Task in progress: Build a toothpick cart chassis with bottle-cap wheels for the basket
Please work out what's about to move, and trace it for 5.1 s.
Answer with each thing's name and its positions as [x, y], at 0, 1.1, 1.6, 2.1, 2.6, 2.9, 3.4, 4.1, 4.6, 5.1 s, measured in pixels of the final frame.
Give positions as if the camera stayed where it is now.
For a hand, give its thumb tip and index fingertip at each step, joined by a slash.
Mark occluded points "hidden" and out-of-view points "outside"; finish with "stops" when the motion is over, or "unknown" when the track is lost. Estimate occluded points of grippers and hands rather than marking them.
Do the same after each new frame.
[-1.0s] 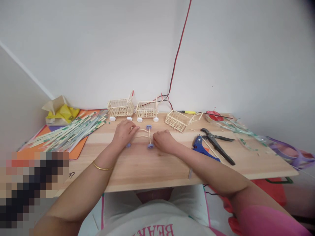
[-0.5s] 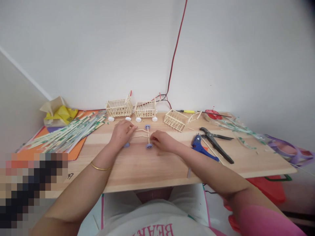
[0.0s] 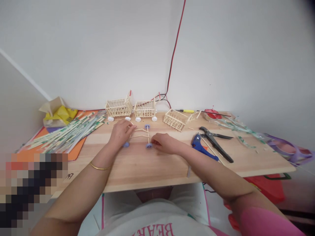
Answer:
left hand: [135, 126]/[133, 128] [135, 126]/[132, 128] [134, 125]/[132, 127] [134, 125]/[132, 128] [141, 131]/[140, 128] [143, 137]/[143, 129] [143, 134]/[144, 133] [143, 133]/[145, 132] [145, 136]/[145, 133] [140, 138]/[140, 135]
right hand: [157, 145]/[154, 145] [152, 141]/[152, 143] [160, 144]/[158, 146] [157, 147]/[157, 148] [155, 153]/[157, 154] [155, 172]/[157, 171] [155, 186]/[154, 187] [165, 144]/[168, 147] [170, 141]/[171, 144] [148, 136]/[146, 135]

